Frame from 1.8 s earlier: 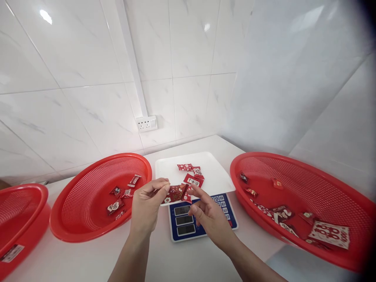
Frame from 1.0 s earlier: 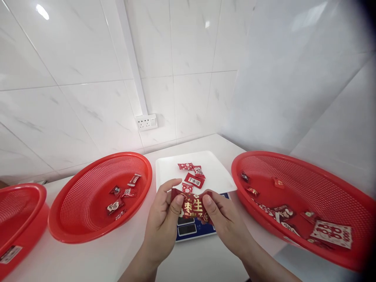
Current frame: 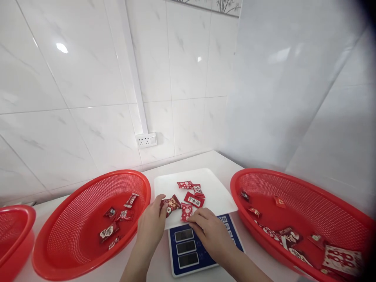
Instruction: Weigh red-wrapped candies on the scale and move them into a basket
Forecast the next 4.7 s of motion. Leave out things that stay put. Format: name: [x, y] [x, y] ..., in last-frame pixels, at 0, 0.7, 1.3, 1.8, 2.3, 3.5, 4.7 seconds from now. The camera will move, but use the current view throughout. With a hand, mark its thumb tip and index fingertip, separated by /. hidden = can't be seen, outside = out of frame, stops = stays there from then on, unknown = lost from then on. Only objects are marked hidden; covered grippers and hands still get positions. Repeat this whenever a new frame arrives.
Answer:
red candy with white dots: [186, 211] [192, 211] [196, 208] [186, 209] stops
red candy with white label: [194, 200] [194, 200] [194, 200] [194, 200] [199, 195] [195, 220] hidden
left hand: [165, 203]/[167, 197] [186, 209]/[192, 215] [176, 203]/[173, 197] [175, 204]/[176, 201] [179, 207]/[179, 202] [184, 212]/[180, 199] [189, 220]/[186, 202]
right hand: [192, 221]/[185, 224] [208, 208]/[208, 214] [203, 211]/[201, 216] [199, 204]/[198, 201] [203, 199]/[198, 197] [203, 218]/[207, 233] [181, 192]/[180, 185]

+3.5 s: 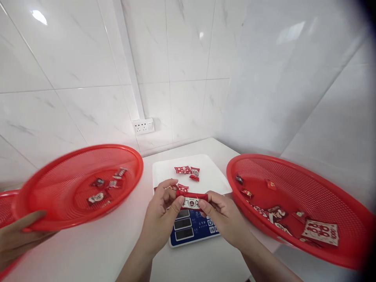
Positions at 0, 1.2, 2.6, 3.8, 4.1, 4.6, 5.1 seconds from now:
dark red candy with gold lettering: hidden [168, 182] [170, 182] [146, 175] [75, 236] stops
red candy with white dots: [182, 189] [182, 189] [182, 189] [182, 189] [182, 189] [164, 180] [96, 220]
red candy with white label: [192, 201] hidden [193, 182] stops
red plastic basket: [7, 211] [7, 211] [77, 219] [86, 213] stops
left hand: [181, 194]/[178, 182] [186, 201]/[183, 185] [125, 211]/[117, 201] [145, 181]/[145, 172] [164, 187]/[160, 179] [160, 185]/[165, 180] [184, 177]/[182, 172]
right hand: [199, 198]/[203, 212] [179, 176]/[177, 170] [197, 274]/[194, 281] [196, 275]/[191, 277] stops

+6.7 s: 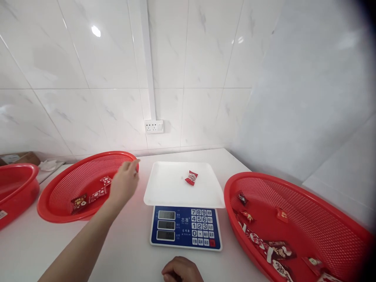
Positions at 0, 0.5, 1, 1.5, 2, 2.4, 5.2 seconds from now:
red candy with white label: [136, 165] [107, 192] stops
red and white candy with dark characters: [192, 178] [194, 177] [188, 186] [176, 225] [175, 239] [171, 233] hidden
left hand: [139, 172]/[141, 161] [196, 181]/[195, 175] [183, 190]/[193, 182] [175, 232]/[181, 214] [173, 229]/[176, 225] [166, 226]/[171, 218] unknown

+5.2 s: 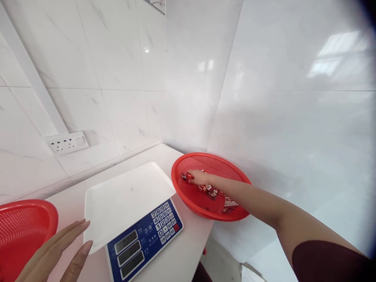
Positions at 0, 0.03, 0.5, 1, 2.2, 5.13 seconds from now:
bright red candy with pale lettering: hidden hidden hidden [176, 164] [131, 195] [131, 195]
small red and black candy: [184, 176] [184, 176] [186, 179] [182, 166] [128, 249] [149, 190]
right hand: [187, 182]/[186, 179] [187, 181]/[186, 179] [183, 183]/[183, 181] [178, 171]/[177, 172] [104, 247]/[127, 246] [200, 202]/[194, 185]

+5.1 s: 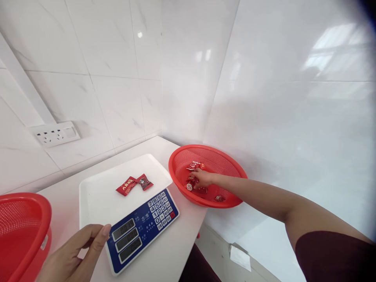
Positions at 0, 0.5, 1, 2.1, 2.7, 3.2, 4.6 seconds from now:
red packet with emblem and white side: hidden hidden hidden [127, 220] [113, 222] [112, 215] [111, 216]
dark red packet with white picture: hidden hidden hidden [113, 212] [97, 209] [93, 210] [113, 222]
dark red packet with white calligraphy patch: hidden hidden hidden hidden [96, 245] [90, 240] [102, 251]
right hand: [195, 191]/[189, 176] [192, 175]/[192, 173] [194, 182]/[188, 174] [118, 214]/[117, 198] [117, 220]/[112, 184] [124, 206]/[116, 181] [115, 208]/[131, 215]

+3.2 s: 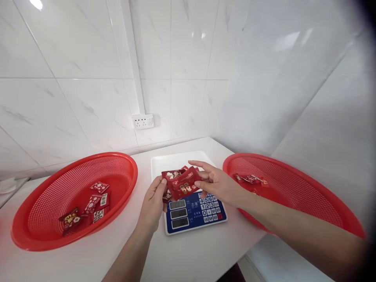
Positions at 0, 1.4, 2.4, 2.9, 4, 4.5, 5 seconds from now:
dark red packet with white picture: [171, 176] [189, 189] [192, 174] [186, 174] stops
dark red packet with white calligraphy patch: [167, 195] [179, 205] [178, 202] [186, 202] [191, 208] [203, 174] [196, 172]
left hand: [167, 178]/[171, 181] [178, 187]/[184, 197] [174, 188]/[179, 199] [195, 211]/[184, 185] [195, 213]/[193, 211] [190, 204]/[178, 218] [189, 204]/[186, 212]
right hand: [193, 183]/[186, 162] [192, 180]/[202, 191] [197, 170]/[199, 177] [190, 190]/[204, 204] [195, 206]/[200, 210] [203, 177]/[199, 177] [192, 193]/[184, 179]

